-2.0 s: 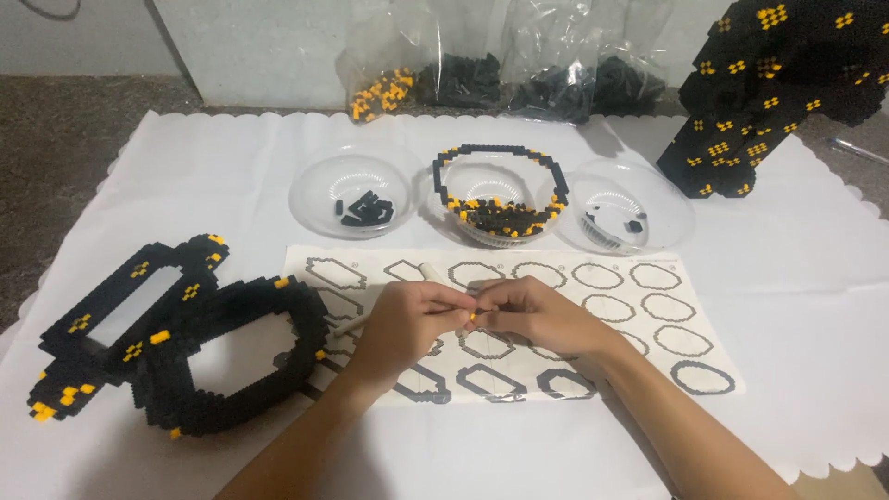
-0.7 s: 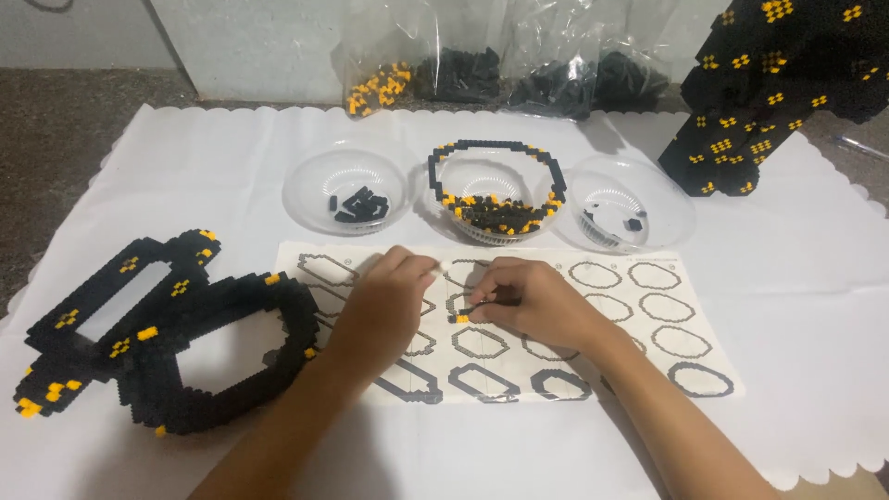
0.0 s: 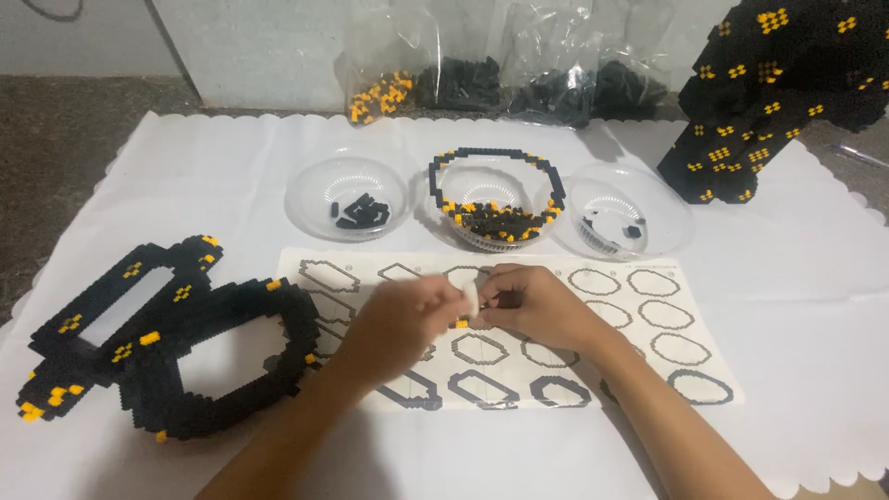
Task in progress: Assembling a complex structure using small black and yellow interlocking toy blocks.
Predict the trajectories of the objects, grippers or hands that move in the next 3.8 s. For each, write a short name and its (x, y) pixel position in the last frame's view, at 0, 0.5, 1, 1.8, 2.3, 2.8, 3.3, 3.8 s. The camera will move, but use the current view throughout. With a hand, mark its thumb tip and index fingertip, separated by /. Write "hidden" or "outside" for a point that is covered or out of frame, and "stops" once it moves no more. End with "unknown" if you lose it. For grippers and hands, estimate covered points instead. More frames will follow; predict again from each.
left hand: (461, 298)/(456, 317) (452, 298)/(444, 318) (457, 299)/(448, 311) (458, 298)/(450, 315) (455, 299)/(451, 315) (458, 291)/(453, 305) (462, 284)/(457, 275) (453, 284)/(452, 284)
right hand: (479, 322)/(476, 312) (475, 323)/(473, 312) (476, 324)/(474, 309) (478, 325)/(478, 315) (477, 327)/(476, 320) (481, 325)/(477, 312) (481, 297)/(454, 278) (458, 319)/(450, 268)

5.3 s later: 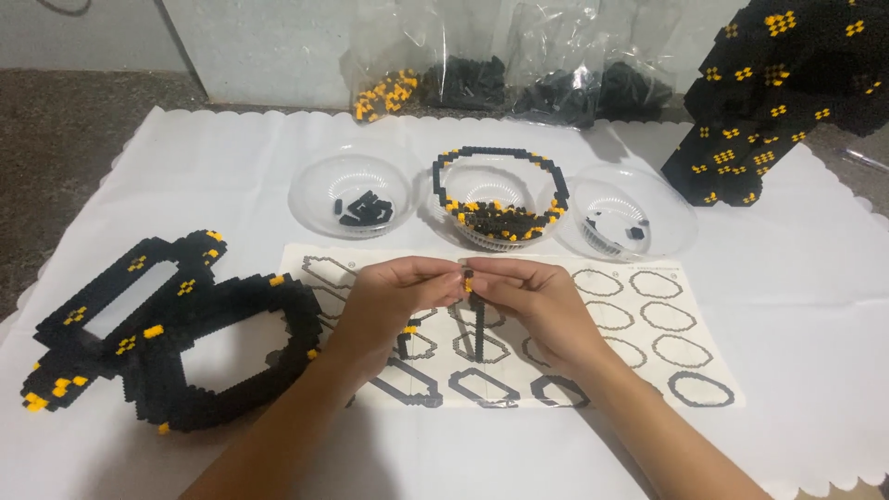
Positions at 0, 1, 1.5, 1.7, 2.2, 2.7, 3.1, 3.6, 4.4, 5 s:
small white mallet: hidden hidden hidden hidden hidden hidden hidden (436, 266) (484, 313) (476, 301)
long black block strip with yellow tip: (478, 317) (475, 322) (474, 323) (474, 323) (470, 324) (468, 325) (494, 326) (482, 319) (478, 324) (476, 328)
left hand: (460, 274)/(462, 270) (457, 270)/(468, 267) (459, 272)/(467, 269) (456, 268)/(467, 267) (457, 269)/(466, 269) (459, 277)/(466, 274) (448, 293)/(448, 287) (433, 274)/(436, 260) (471, 317)/(482, 310) (472, 302)/(477, 307)
right hand: (477, 285)/(469, 263) (473, 290)/(471, 269) (474, 291)/(472, 269) (473, 290)/(472, 269) (468, 294)/(469, 270) (465, 301)/(469, 258) (477, 317)/(466, 273) (487, 331)/(471, 300) (488, 325)/(469, 274) (486, 332)/(465, 285)

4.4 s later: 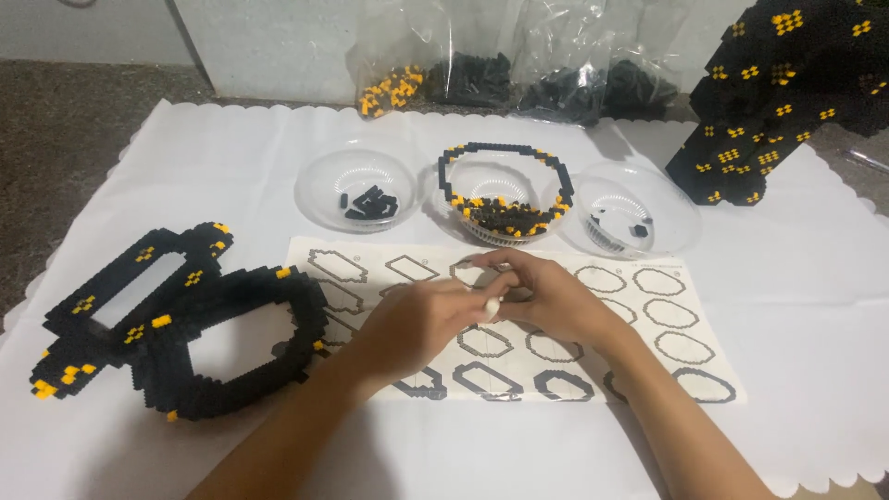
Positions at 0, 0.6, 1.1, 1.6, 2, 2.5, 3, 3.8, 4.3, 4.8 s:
small white mallet: (490, 307) (483, 294) (484, 285) (482, 303) (479, 294) (481, 295) (457, 273) (450, 275) stops
long black block strip with yellow tip: (484, 318) (481, 322) (481, 321) (480, 324) (489, 319) (485, 315) (514, 277) (514, 264) (546, 229) (549, 228)
left hand: (478, 310)/(488, 304) (479, 296)/(483, 301) (477, 291)/(468, 311) (471, 304)/(459, 321) (474, 293)/(460, 315) (473, 297)/(464, 315) (450, 271)/(441, 264) (481, 283)/(472, 256) (402, 208)/(416, 225) (406, 211)/(421, 232)
right hand: (494, 319)/(475, 268) (491, 326)/(471, 279) (491, 323)/(471, 283) (488, 325)/(469, 278) (512, 317)/(491, 288) (504, 318)/(487, 287) (543, 281)/(533, 256) (490, 282)/(481, 273) (535, 237)/(519, 243) (541, 234)/(523, 241)

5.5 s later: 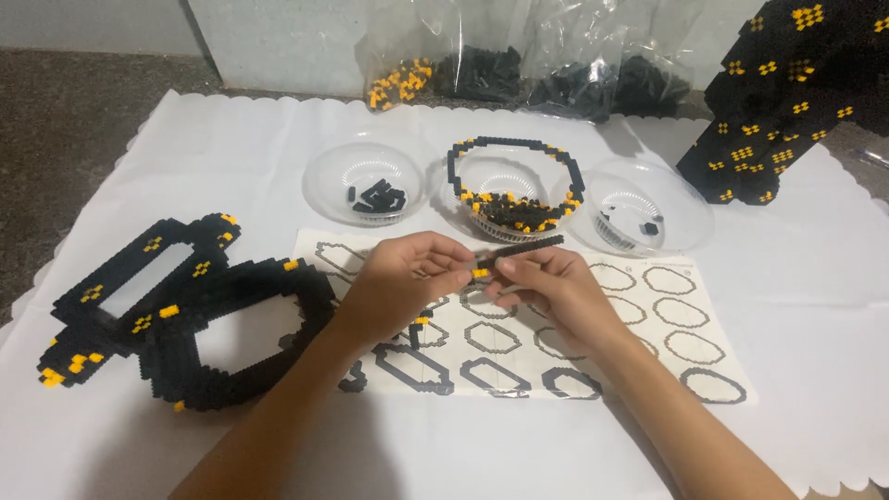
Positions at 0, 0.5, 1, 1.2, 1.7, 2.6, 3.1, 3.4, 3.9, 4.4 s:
long black block strip with yellow tip: (517, 253) (530, 254) (525, 256) (521, 262) (519, 259) (524, 272) (524, 276) (524, 279) (497, 285) (485, 325)
short black block piece: (420, 321) (427, 316) (434, 312) (448, 293) (469, 281) (474, 280) (475, 284) (466, 270) (449, 243) (457, 264)
left hand: (462, 275)/(466, 262) (449, 303)/(460, 284) (428, 317)/(434, 305) (442, 292)/(448, 286) (467, 288)/(470, 265) (465, 276)/(457, 262) (461, 280)/(456, 278) (464, 279)/(459, 284) (442, 239)/(420, 215) (472, 271)/(467, 248)
right hand: (500, 266)/(487, 268) (505, 264)/(490, 254) (497, 268)/(485, 259) (489, 274)/(474, 269) (494, 276)/(475, 282) (479, 287)/(469, 283) (480, 291)/(470, 289) (487, 287)/(477, 287) (485, 313)/(488, 255) (472, 298)/(462, 312)

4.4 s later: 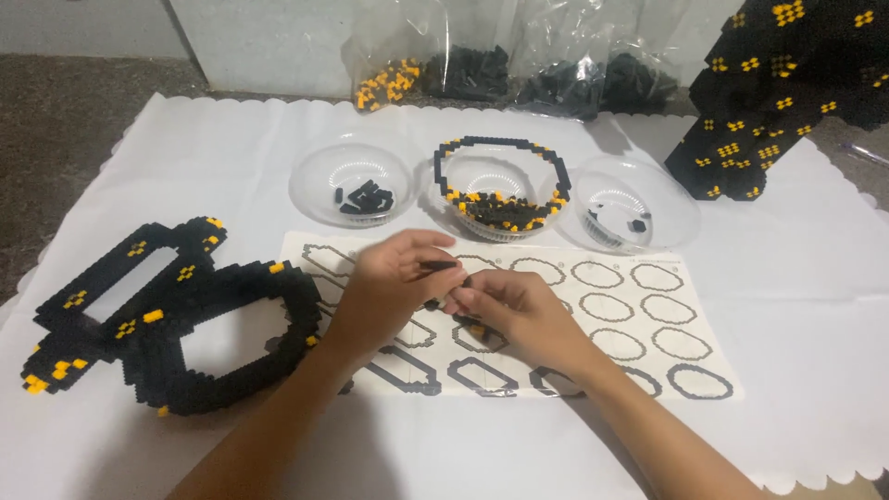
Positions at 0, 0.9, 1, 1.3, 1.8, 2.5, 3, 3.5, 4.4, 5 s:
short black block piece: (438, 265) (439, 267) (437, 270) (439, 270) (440, 271) (440, 269) (434, 278) (435, 264) (465, 267) (459, 272)
left hand: (455, 271)/(451, 248) (454, 275)/(460, 274) (453, 278)/(459, 276) (456, 278)/(462, 279) (455, 280)/(457, 275) (461, 276)/(459, 273) (469, 290)/(463, 280) (460, 267)/(460, 256) (459, 274)/(466, 262) (447, 267)/(459, 260)
right hand: (455, 299)/(446, 313) (469, 290)/(442, 301) (466, 292)/(438, 307) (466, 285)/(441, 310) (461, 295)/(454, 323) (463, 294)/(458, 313) (460, 304)/(456, 323) (461, 304)/(470, 308) (469, 289)/(458, 289) (467, 289)/(457, 290)

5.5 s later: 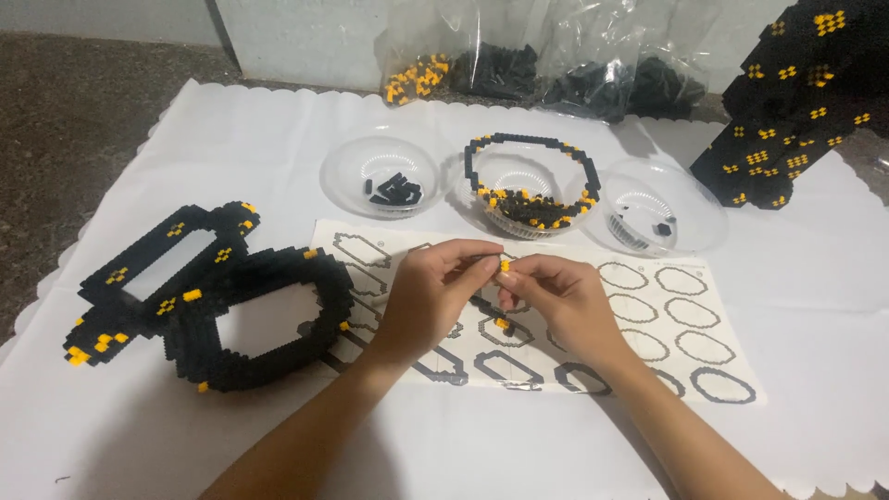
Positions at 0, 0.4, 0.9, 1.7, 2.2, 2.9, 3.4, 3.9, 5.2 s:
long black block strip with yellow tip: (492, 314) (492, 314) (492, 314) (492, 314) (492, 314) (492, 314) (492, 314) (477, 298) (528, 242)
short black block piece: (500, 260) (495, 265) (501, 254) (497, 257) (494, 259) (485, 283) (473, 280) (461, 277) hidden
tiny yellow block: (504, 265) (500, 271) (517, 259) (512, 272) (452, 322) (452, 322) (452, 322) (452, 322) hidden
left hand: (489, 263)/(496, 255) (485, 267)/(489, 259) (487, 249)/(507, 238) (474, 255)/(482, 247) (482, 258)/(490, 247) (475, 266)/(484, 256) (467, 270)/(472, 272) (412, 279)/(416, 277) (487, 244)/(485, 250)
right hand: (503, 280)/(492, 280) (497, 284)/(487, 282) (516, 272)/(503, 273) (503, 287)/(497, 287) (484, 294)/(486, 281) (489, 298)/(485, 296) (488, 294)/(484, 282) (479, 310)/(489, 283) (523, 260)/(513, 247)

